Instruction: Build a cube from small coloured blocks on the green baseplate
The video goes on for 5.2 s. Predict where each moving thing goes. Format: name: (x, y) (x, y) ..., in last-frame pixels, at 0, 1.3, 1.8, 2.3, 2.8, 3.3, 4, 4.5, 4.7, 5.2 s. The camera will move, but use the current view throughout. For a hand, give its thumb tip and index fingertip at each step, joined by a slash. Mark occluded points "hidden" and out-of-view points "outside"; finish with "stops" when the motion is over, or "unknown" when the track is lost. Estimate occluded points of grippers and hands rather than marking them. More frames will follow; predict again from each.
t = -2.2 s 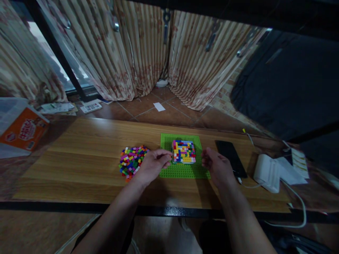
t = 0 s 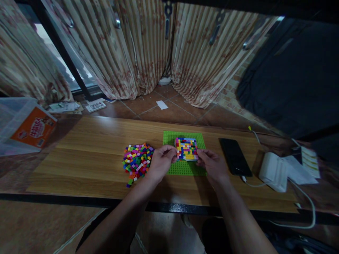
small dark blue block: hidden hidden hidden hidden hidden (171, 152) (180, 154) (183, 154) (183, 155) hidden
left hand: (178, 150)/(178, 153) (138, 131)/(138, 136) (134, 135)/(134, 140) (138, 137)/(138, 141) (147, 141)/(148, 144) (150, 142)/(151, 144) (170, 153)/(171, 157) (171, 155)/(175, 157) (171, 155)/(175, 157) (176, 160)/(182, 157)
right hand: (197, 149)/(197, 153) (154, 180)/(151, 182) (148, 173)/(147, 166) (152, 171)/(148, 170) (151, 168)/(148, 168) (173, 156)/(171, 152) (181, 155)/(181, 156) (185, 155)/(183, 154) (184, 154)/(183, 153) (183, 153)/(183, 152)

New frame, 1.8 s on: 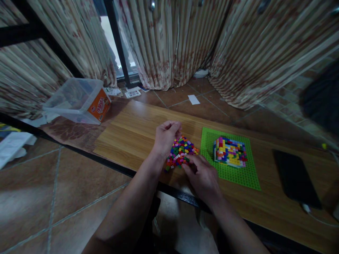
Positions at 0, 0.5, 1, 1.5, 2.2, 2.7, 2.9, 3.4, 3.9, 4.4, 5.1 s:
small dark blue block: hidden hidden hidden (217, 149) (224, 154) (227, 155) (227, 156) hidden hidden hidden hidden
left hand: (181, 124)/(181, 128) (185, 126)/(184, 130) (192, 133)/(193, 135) (196, 134)/(195, 136) (213, 150)/(213, 154) (213, 153)/(217, 156) (213, 153)/(217, 156) (218, 159)/(224, 158) (216, 158)/(223, 159) (187, 130)/(190, 129) (187, 131)/(190, 130)
right hand: (185, 164)/(184, 157) (188, 163)/(184, 160) (188, 160)/(184, 159) (220, 154)/(216, 149) (226, 156)/(224, 156) (230, 156)/(227, 154) (230, 155)/(227, 153) (228, 153)/(227, 153) (230, 153)/(228, 153) (193, 171)/(191, 170) (195, 167)/(194, 167)

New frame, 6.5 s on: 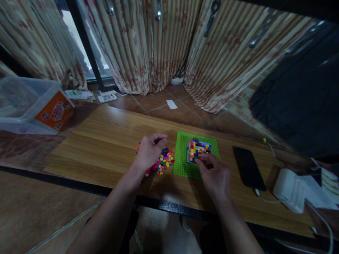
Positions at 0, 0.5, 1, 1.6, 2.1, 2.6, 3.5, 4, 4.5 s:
small orange block: hidden hidden hidden hidden (173, 162) (172, 162) (199, 156) (199, 157) hidden
left hand: (167, 140)/(169, 138) (167, 141)/(170, 140) (173, 146)/(177, 146) (174, 146)/(177, 144) (157, 136)/(160, 133) (159, 138)/(162, 136) (164, 139)/(166, 137) stops
right hand: (196, 158)/(198, 157) (200, 158)/(199, 156) (200, 158)/(197, 157) (204, 157)/(201, 156) (176, 165)/(173, 162) (175, 162)/(171, 164) (203, 159)/(199, 157) (202, 158)/(200, 157) (204, 154)/(207, 151)

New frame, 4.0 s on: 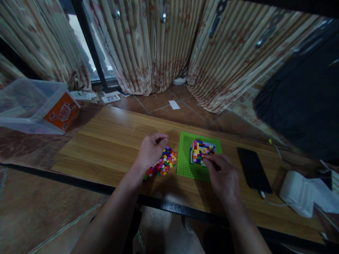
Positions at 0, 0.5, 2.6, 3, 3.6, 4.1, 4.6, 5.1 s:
small pink block: hidden hidden hidden hidden hidden hidden (190, 152) (198, 156)
right hand: (206, 159)/(203, 158) (208, 155)/(211, 151) (208, 157)/(207, 155) (207, 157)/(206, 156) (208, 157)/(207, 155) (203, 159)/(202, 156) (197, 157)/(195, 155) (199, 158)/(196, 157)

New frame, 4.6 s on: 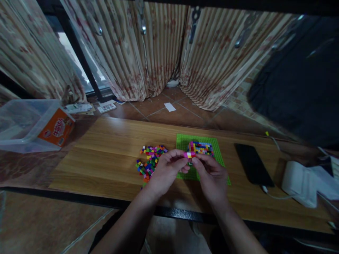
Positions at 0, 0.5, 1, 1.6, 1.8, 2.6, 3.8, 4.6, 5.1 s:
small red block: (193, 155) (197, 158) (210, 156) (203, 159) (203, 160) (206, 157) (207, 160) (206, 159) hidden
small pink block: (185, 155) (194, 158) (188, 153) (189, 156) (189, 156) (189, 159) stops
left hand: (191, 159)/(189, 159) (195, 159)/(194, 163) (189, 155)/(188, 161) (190, 157)/(189, 163) (190, 158)/(189, 163) (192, 161)/(192, 164) (193, 160)/(193, 162) (193, 161)/(193, 165) (193, 161)/(194, 165)
right hand: (193, 160)/(191, 157) (195, 160)/(192, 159) (213, 159)/(208, 157) (206, 159)/(204, 160) (206, 159)/(204, 161) (208, 159)/(206, 159) stops

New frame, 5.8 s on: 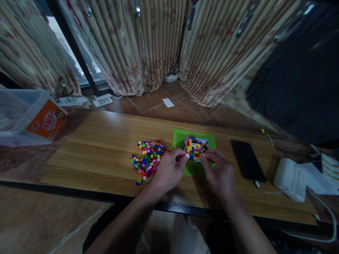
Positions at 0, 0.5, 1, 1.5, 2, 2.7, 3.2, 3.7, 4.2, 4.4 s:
small pink block: (185, 155) (188, 155) (188, 154) (187, 153) (187, 153) (186, 154) (187, 155) (188, 156) (192, 159) (191, 158)
small white block: (188, 155) (191, 155) (193, 156) (188, 152) (188, 152) (188, 153) (188, 154) (191, 156) (195, 158) (200, 156)
small yellow block: hidden (192, 157) (195, 158) (212, 153) (203, 156) (205, 156) (203, 156) hidden hidden hidden
left hand: (188, 158)/(190, 161) (191, 159)/(195, 159) (195, 160)/(197, 161) (190, 155)/(190, 158) (189, 155)/(191, 158) (190, 156)/(191, 160) (190, 156)/(191, 160) (191, 160)/(194, 159) (194, 162)/(196, 158) (195, 161)/(195, 158)
right hand: (202, 156)/(200, 160) (194, 161)/(192, 157) (196, 162)/(193, 159) (213, 156)/(210, 154) (206, 157)/(204, 157) (209, 155)/(207, 156) (206, 153)/(205, 156) (207, 154)/(205, 154) (197, 160)/(193, 159) (204, 158)/(200, 156)

